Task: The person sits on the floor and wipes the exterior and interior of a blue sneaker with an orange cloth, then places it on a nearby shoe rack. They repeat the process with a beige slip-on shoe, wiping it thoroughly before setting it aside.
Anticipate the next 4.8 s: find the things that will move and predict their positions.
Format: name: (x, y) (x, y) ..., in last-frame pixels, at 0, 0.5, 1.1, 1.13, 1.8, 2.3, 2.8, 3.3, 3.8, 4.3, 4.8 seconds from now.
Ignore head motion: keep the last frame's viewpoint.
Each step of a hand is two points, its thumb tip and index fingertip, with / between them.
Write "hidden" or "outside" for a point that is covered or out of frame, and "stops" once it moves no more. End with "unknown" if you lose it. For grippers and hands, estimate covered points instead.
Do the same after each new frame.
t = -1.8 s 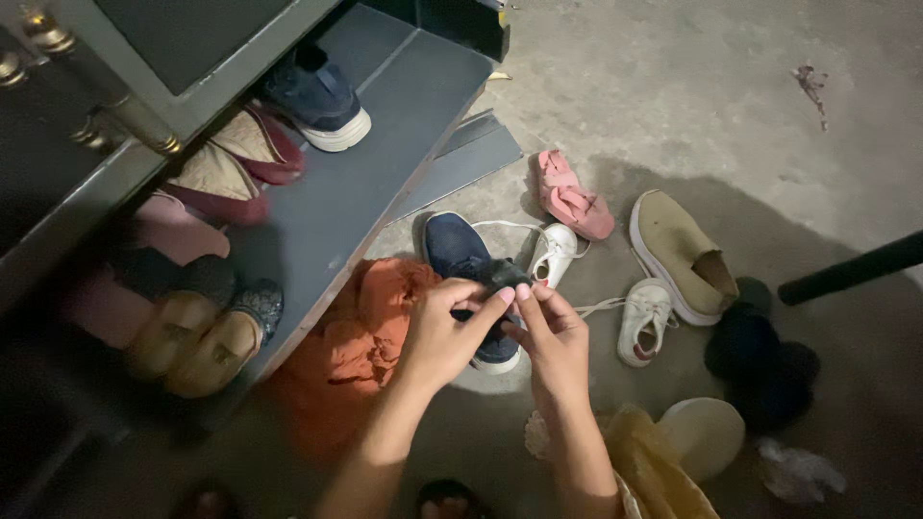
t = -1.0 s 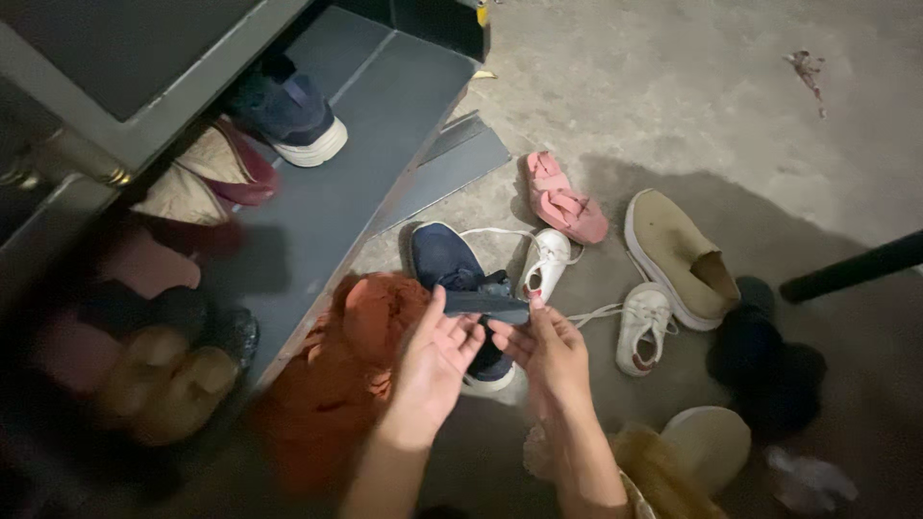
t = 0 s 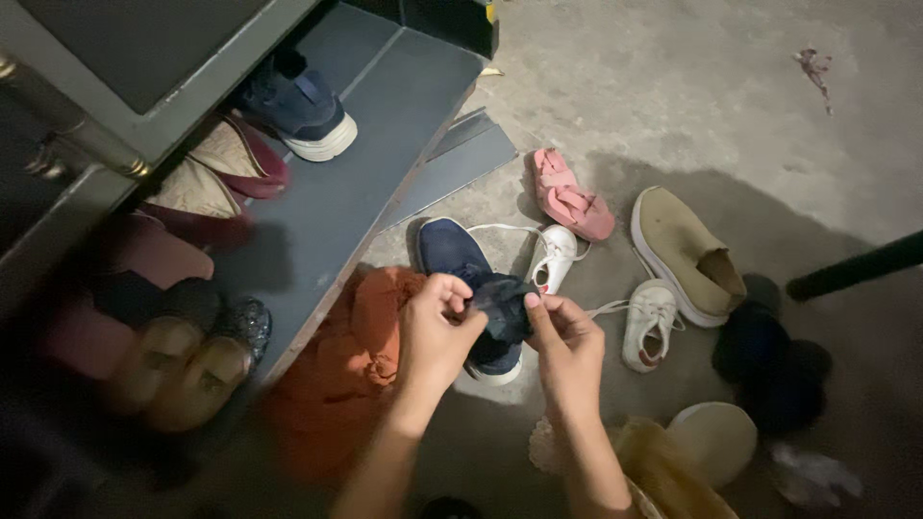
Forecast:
dark patterned sock: (499, 306) (493, 308) (500, 283) (486, 280) (449, 288) (448, 297) (453, 311) (473, 319) (476, 321) (487, 314) (506, 328)
left hand: (486, 307)/(473, 292) (475, 302)/(485, 300) (481, 315)/(471, 282) (485, 318)/(475, 284) (454, 306)/(430, 287) (456, 307)/(460, 310) (445, 318)/(451, 312) (464, 316)/(466, 303) (490, 338)/(493, 329) (461, 318)/(465, 288) (498, 340)/(493, 335)
right hand: (535, 301)/(527, 305) (531, 306)/(516, 310) (551, 286)/(525, 280) (548, 285)/(518, 277) (511, 314)/(524, 294) (483, 321)/(485, 310) (508, 320)/(497, 319) (486, 336)/(496, 296) (523, 326)/(541, 276) (499, 330)/(509, 276) (523, 323)/(536, 277)

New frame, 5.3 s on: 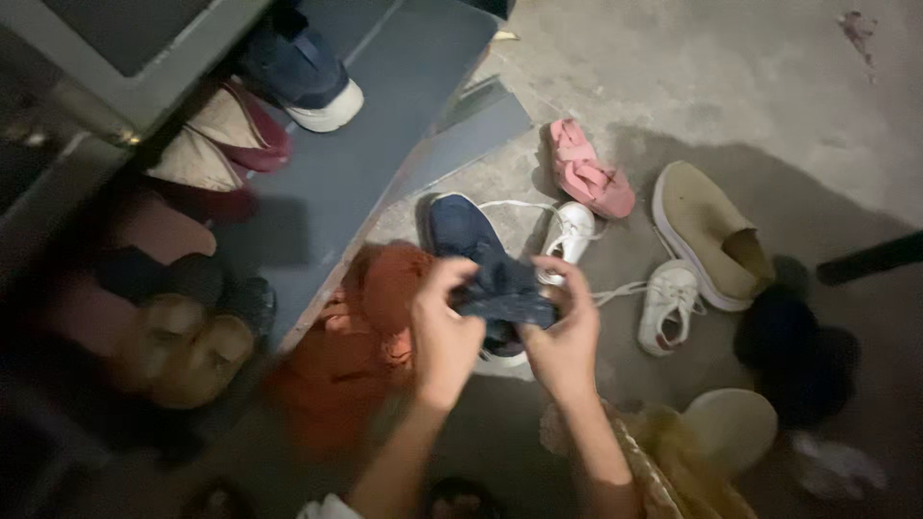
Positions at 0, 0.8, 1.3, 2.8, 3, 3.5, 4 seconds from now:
dark patterned sock: (505, 296) (513, 319) (516, 315) (514, 273) (516, 276) (509, 278) (463, 261)
left hand: (479, 293)/(473, 261) (492, 292)/(510, 292) (464, 287)/(465, 275) (370, 223)/(367, 240) (358, 247)/(360, 255) (494, 254)/(498, 244) (477, 263)/(447, 240)
right hand: (512, 313)/(533, 254) (543, 317)/(524, 246) (551, 281)/(557, 240) (705, 249)/(704, 249) (696, 257)/(705, 254) (540, 250)/(529, 222) (533, 269)/(540, 246)

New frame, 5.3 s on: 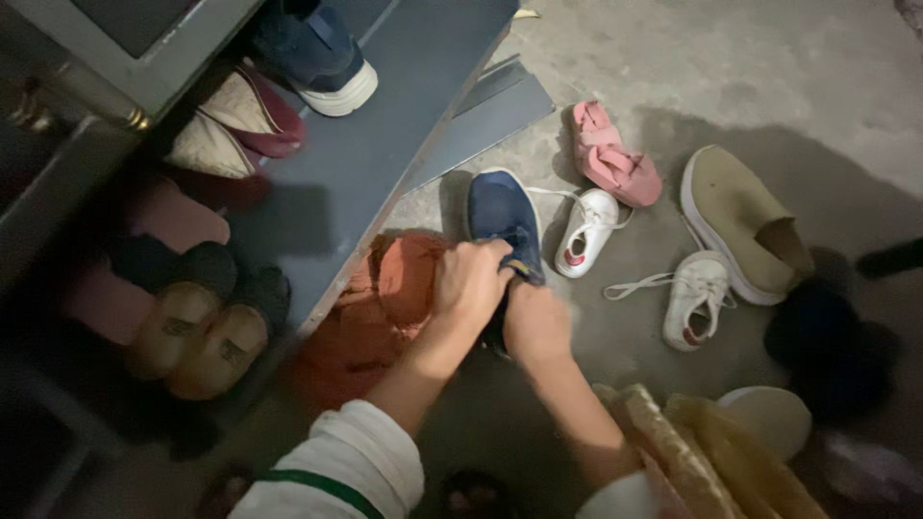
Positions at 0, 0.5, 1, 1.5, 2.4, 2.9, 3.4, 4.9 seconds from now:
navy blue sneaker: (506, 245) (493, 245) (477, 239) (477, 253) (487, 247) (489, 272) (504, 274) (510, 232)
orange cloth: (375, 314) (375, 314) (375, 314) (375, 314) (375, 314) (375, 314) (374, 349) (430, 312)
left hand: (511, 265)/(506, 245) (499, 253)/(499, 248) (495, 265)/(495, 264) (479, 258)/(486, 244) (559, 226)/(521, 260) (479, 287)/(476, 284) (469, 312)/(459, 291) (550, 313)/(530, 298)
right hand: (519, 299)/(516, 296) (517, 308)/(516, 276) (490, 314)/(496, 271) (515, 338)/(520, 291) (516, 343)/(519, 320) (538, 346)/(545, 321) (528, 354)/(558, 295) (527, 355)/(554, 305)

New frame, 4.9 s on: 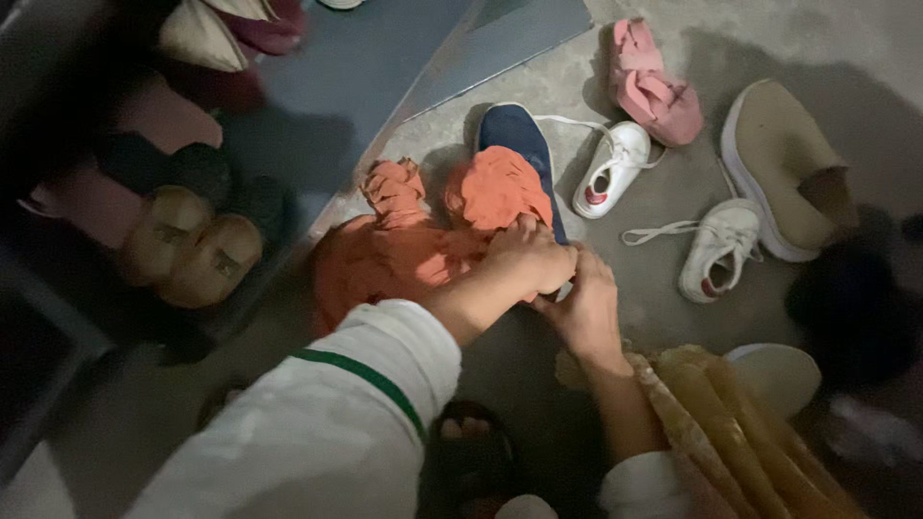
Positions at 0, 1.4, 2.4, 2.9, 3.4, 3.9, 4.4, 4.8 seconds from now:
navy blue sneaker: (525, 161) (542, 230) (521, 204) (507, 230) (504, 255) (510, 267) (502, 255) (483, 235)
orange cloth: (430, 238) (427, 244) (324, 248) (350, 264) (339, 267) (330, 267) (362, 269) (342, 272)
left hand: (559, 257)/(539, 240) (477, 186)/(477, 172) (391, 201)/(364, 186) (415, 200)/(399, 198) (427, 213)/(438, 189) (439, 212)/(435, 185) (403, 210)/(405, 190) (420, 237)/(400, 197)
right hand: (530, 297)/(564, 247) (601, 285)/(621, 243) (575, 187)/(563, 200) (507, 212)/(516, 231) (483, 271)/(494, 292) (485, 283)/(493, 297) (495, 269)/(500, 285) (527, 230)/(505, 226)

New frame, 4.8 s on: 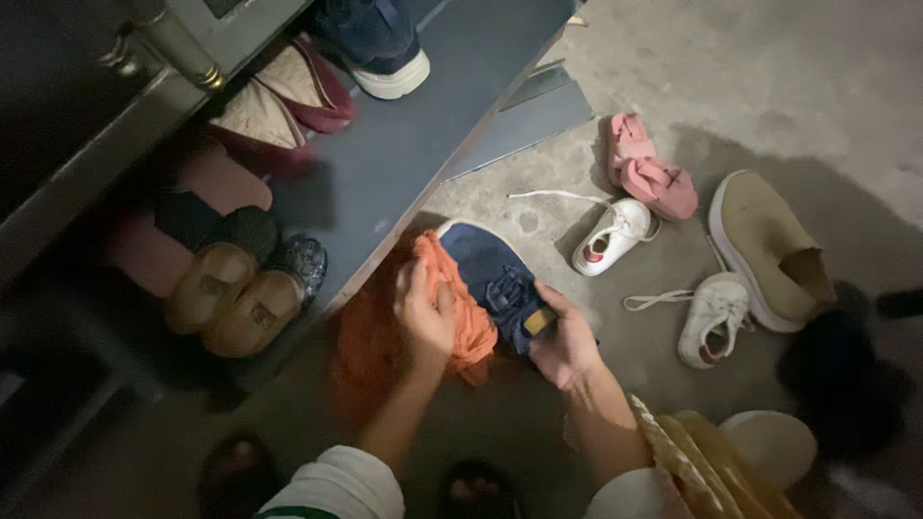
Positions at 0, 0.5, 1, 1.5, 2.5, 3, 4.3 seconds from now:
navy blue sneaker: (502, 288) (542, 256) (551, 269) (534, 246) (514, 244) (527, 209) (464, 3)
orange cloth: (418, 320) (414, 329) (419, 327) (405, 336) (412, 323) (424, 324) (479, 330)
left hand: (443, 288)/(427, 250) (494, 319)/(491, 294) (506, 305)/(490, 284) (516, 337)/(523, 318) (517, 341)/(498, 292) (475, 302)/(452, 277) (509, 76)/(498, 45)
right hand: (542, 285)/(521, 281) (569, 251)/(553, 242) (579, 360)/(584, 310) (549, 328)/(563, 301) (522, 337)/(528, 292) (532, 299)/(558, 239) (509, 136)/(541, 82)

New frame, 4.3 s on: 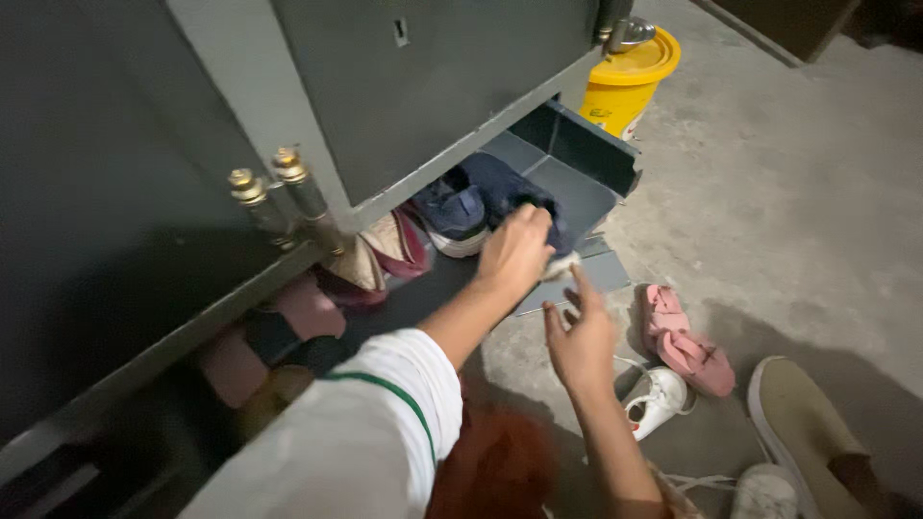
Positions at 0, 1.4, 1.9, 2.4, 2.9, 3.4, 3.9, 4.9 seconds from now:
navy blue sneaker: (515, 202) (642, 283) stops
orange cloth: (483, 458) (483, 458) (483, 458) (483, 458) (483, 458) (483, 458) (440, 475) (435, 501)
beige slip-on shoe: (810, 440) (810, 440) (810, 440) (810, 440) (893, 481) outside (705, 496) (586, 495)
left hand: (548, 252)/(540, 230) (770, 405)/(849, 331) (920, 489)/outside outside/(901, 477) (771, 484)/(793, 426) (744, 481)/(759, 428) outside/(601, 462) outside/(564, 517)
right hand: (547, 304)/(575, 263) outside outside outside outside outside outside outside/(615, 506)

